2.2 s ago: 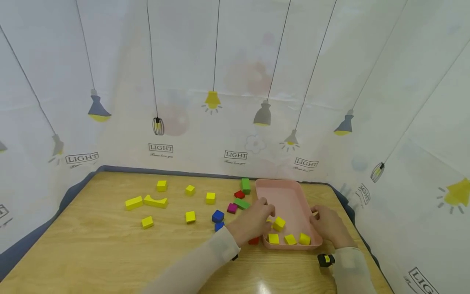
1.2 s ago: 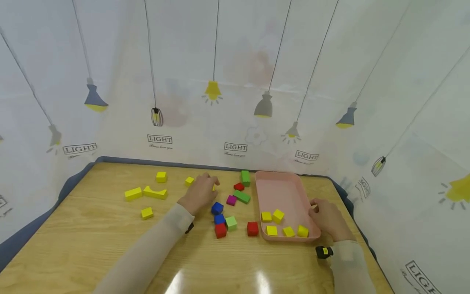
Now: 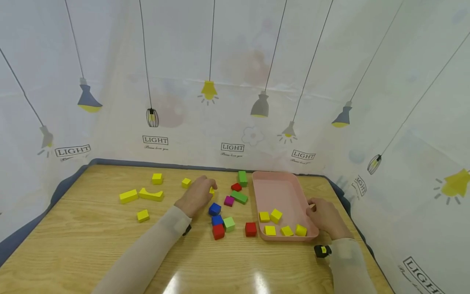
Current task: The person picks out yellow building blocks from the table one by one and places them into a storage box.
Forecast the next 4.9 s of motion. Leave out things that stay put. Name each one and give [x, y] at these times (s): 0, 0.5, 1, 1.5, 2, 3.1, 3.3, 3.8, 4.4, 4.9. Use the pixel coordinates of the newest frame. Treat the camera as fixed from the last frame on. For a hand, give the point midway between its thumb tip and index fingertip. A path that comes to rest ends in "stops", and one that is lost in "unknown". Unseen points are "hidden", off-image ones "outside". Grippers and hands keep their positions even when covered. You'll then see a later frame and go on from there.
yellow cube block: [210, 190] [212, 189] [228, 185] [250, 190] [266, 198] [268, 205] stops
left hand: [216, 191] [218, 188] [233, 185] [255, 190] [269, 197] [262, 196] [252, 193] [224, 188] [199, 179] [197, 182]

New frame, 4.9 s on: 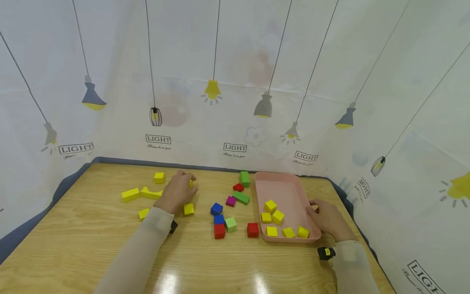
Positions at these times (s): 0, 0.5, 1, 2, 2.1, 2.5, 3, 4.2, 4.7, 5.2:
yellow cube block: [190, 183] [189, 184] [190, 185] [194, 183] [196, 182] [205, 183] [221, 187] [293, 208] [297, 213] [301, 218]
left hand: [199, 182] [196, 183] [197, 184] [201, 181] [203, 181] [211, 182] [225, 186] [292, 205] [302, 212] [289, 208]

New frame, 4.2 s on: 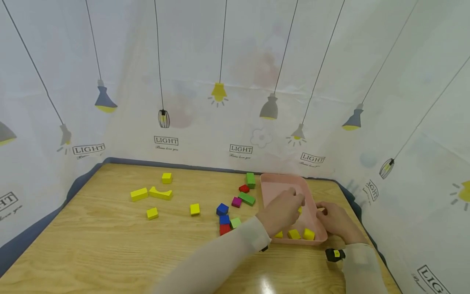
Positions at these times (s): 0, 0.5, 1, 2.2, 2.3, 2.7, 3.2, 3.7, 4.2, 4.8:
yellow cube block: [299, 210] [303, 215] [306, 220] stops
left hand: [297, 206] [308, 214] [295, 210] [240, 197] [233, 195] [211, 194] [205, 202] [205, 205] stops

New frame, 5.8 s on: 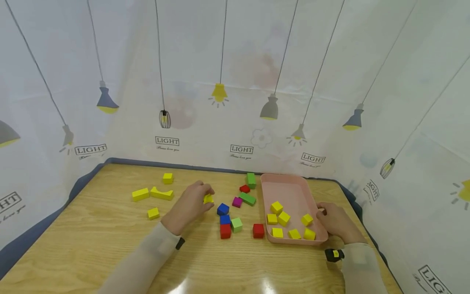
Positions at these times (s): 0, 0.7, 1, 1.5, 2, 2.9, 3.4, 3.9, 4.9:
yellow cube block: [208, 199] [237, 197] [250, 196] [267, 195] [271, 197] stops
left hand: [216, 198] [243, 197] [254, 195] [271, 194] [272, 195] [238, 184] [200, 174] [181, 175] [182, 180]

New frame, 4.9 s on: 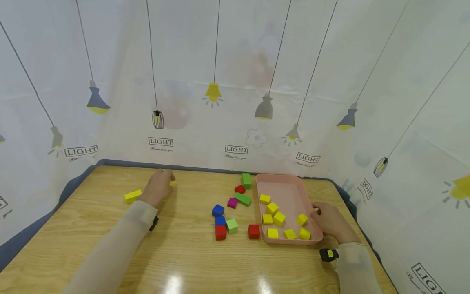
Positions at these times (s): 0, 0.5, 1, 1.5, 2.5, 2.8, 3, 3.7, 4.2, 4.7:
yellow cube block: [169, 182] [174, 183] [182, 183] [199, 183] [254, 194] [272, 203] [283, 211] [295, 221] stops
left hand: [177, 182] [182, 182] [190, 181] [207, 181] [258, 193] [275, 203] [284, 209] [293, 216] [273, 209] [237, 191]

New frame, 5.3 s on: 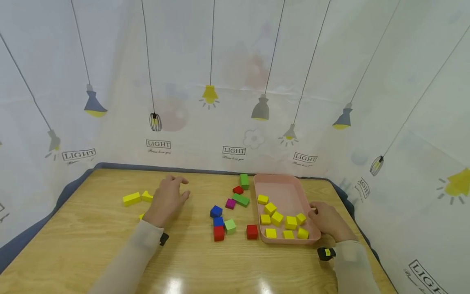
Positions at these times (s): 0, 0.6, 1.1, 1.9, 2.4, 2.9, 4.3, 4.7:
yellow arch block: [148, 197] [148, 197] [157, 197] [160, 197] [163, 196] [163, 196] [186, 190] [204, 190]
left hand: [192, 186] [167, 188] [165, 190] [169, 190] [171, 191] [170, 193] [193, 184] [210, 183]

